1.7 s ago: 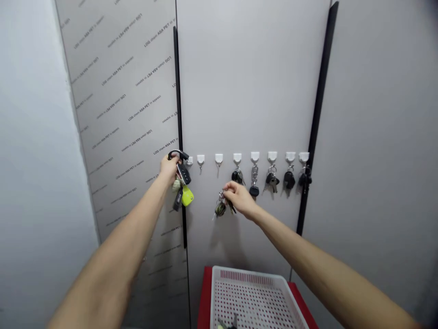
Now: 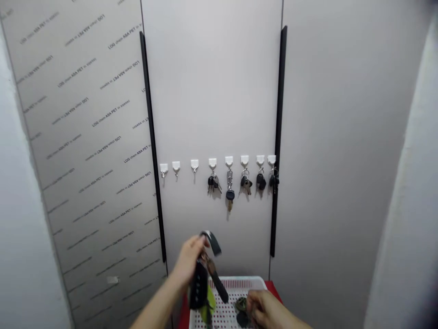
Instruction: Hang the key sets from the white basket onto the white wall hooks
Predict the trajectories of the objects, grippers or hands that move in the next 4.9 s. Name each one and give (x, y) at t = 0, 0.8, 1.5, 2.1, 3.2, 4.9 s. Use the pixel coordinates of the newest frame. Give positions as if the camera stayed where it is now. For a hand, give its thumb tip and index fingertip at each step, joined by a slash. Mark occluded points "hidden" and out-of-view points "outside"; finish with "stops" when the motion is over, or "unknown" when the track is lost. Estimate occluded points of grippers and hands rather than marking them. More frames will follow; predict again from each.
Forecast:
black car key fob with braided strap: (199, 281) (213, 319) stops
key ring with brass-colored keys and charms: (242, 309) (242, 300) stops
small bunch of black-headed keys: (214, 183) (213, 182) (211, 165) (218, 170) (216, 177) hidden
keys on a silver clip: (230, 193) (234, 178) (252, 314) (252, 314) hidden hidden
left hand: (205, 238)/(207, 249) (219, 186)/(207, 181) (209, 159)/(208, 164) (212, 166)/(211, 168) (211, 164)/(214, 165) unknown
right hand: (259, 315)/(250, 316) (231, 176)/(230, 182) (235, 273)/(232, 276) (251, 167)/(248, 172) outside (267, 181)/(274, 179)

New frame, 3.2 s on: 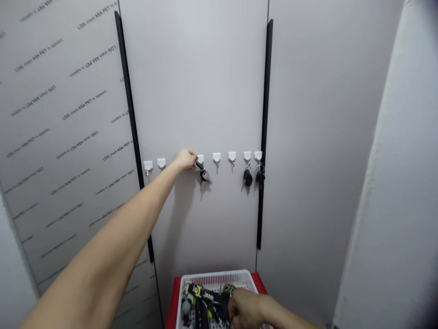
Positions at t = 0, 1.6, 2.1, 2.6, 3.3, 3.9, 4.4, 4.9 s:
black lanyard keychain with neon green tag and charm: (194, 295) (194, 295) (194, 295) (194, 295) (194, 295) (201, 301) (206, 298) (199, 281)
black keys with a rounded fob: (260, 176) (259, 173) (272, 155) (250, 326) stops
right hand: outside/(233, 328) (254, 177)/(260, 175) (268, 158)/(267, 162) unknown

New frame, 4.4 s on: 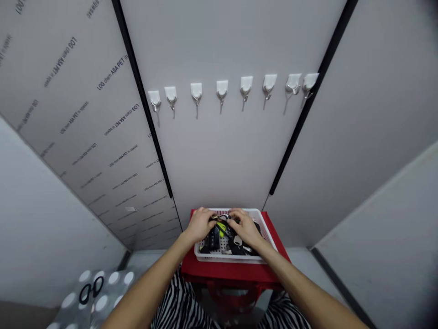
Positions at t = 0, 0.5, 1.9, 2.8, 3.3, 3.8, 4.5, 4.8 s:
black lanyard keychain with neon green tag and charm: (221, 225) (218, 213) (159, 167) (167, 168) stops
black car key fob with braided strap: (213, 240) (213, 240) (213, 240) (213, 240) (210, 233) (218, 229) (186, 191) (177, 168)
left hand: (216, 220)/(219, 216) (226, 203)/(223, 195) (161, 137)/(158, 140) (205, 234)/(212, 224) (203, 231)/(211, 221) (212, 218)/(215, 230) (187, 163)/(190, 170) (177, 131)/(173, 140)
right hand: (228, 220)/(227, 219) (234, 180)/(234, 173) (148, 111)/(152, 113) (211, 242)/(215, 232) (209, 240)/(212, 228) (219, 232)/(218, 230) (184, 155)/(186, 154) (166, 119)/(172, 118)

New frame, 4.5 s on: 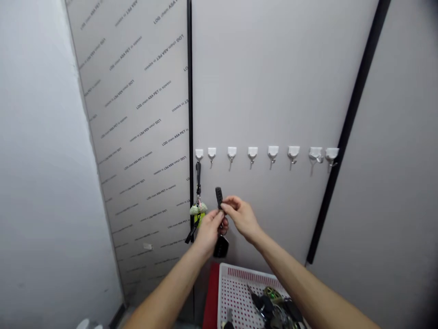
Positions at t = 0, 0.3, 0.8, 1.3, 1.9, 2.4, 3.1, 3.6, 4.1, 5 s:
black car key fob with braided strap: (221, 241) (215, 216) (215, 203) (213, 208) (212, 204) stops
key ring with brass-colored keys and charms: (272, 295) (272, 295) (272, 295) (272, 295) (272, 295) (270, 301) (272, 294) (259, 243) (232, 178) (230, 185)
left hand: (225, 213)/(226, 220) (220, 185)/(215, 191) (219, 175)/(217, 183) (217, 179)/(218, 185) (253, 304)/(255, 293) (252, 305)/(255, 300) (242, 296)/(254, 293) (257, 239)/(262, 239) (232, 174)/(234, 175) (239, 304)/(245, 301)
right hand: (223, 205)/(223, 204) (212, 175)/(215, 173) (211, 167)/(214, 169) (210, 170)/(214, 174) (273, 304)/(268, 299) (276, 301)/(269, 294) (273, 276)/(276, 281) (254, 218)/(257, 219) (234, 161)/(232, 160) (259, 320)/(253, 306)

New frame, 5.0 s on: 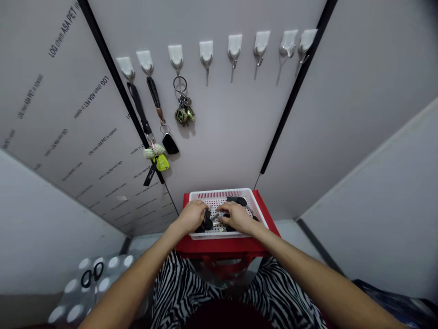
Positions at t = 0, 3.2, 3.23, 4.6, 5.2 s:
keys on a silver clip: hidden (227, 159) (225, 156) (207, 109) (207, 109)
right hand: (219, 218)/(216, 212) (236, 146)/(234, 141) (235, 142)/(235, 138) (236, 218)/(232, 216) (228, 204)/(226, 200)

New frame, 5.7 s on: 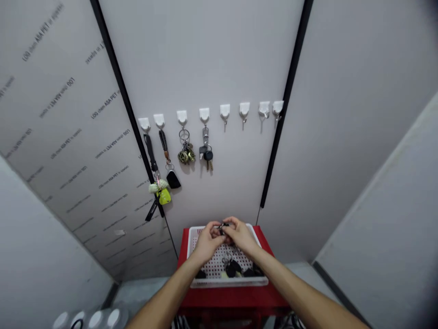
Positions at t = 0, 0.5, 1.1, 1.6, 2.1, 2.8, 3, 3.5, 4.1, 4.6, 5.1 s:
small bunch of black-headed keys: (222, 228) (226, 217) (226, 132) (225, 136) stops
ring of black and silver keys: hidden (233, 268) (233, 268) (233, 268) (230, 258) (229, 224) (233, 194) (243, 129) (241, 138) stops
left hand: (224, 238)/(222, 227) (217, 213)/(223, 211) (221, 142)/(220, 129) (223, 218)/(227, 206) (227, 262)/(228, 259) (222, 220)/(224, 215) (228, 196)/(230, 192) (243, 143)/(244, 129) (225, 242)/(227, 234) (233, 251)/(235, 242) (231, 248)/(235, 241)
right hand: (224, 227)/(223, 223) (228, 209)/(228, 214) (229, 121)/(227, 126) (237, 191)/(233, 190) (234, 255)/(232, 254) (233, 216)/(235, 221) (238, 186)/(239, 190) (248, 118)/(249, 122) (240, 238)/(236, 235) (239, 240)/(239, 245) (244, 249)/(241, 247)

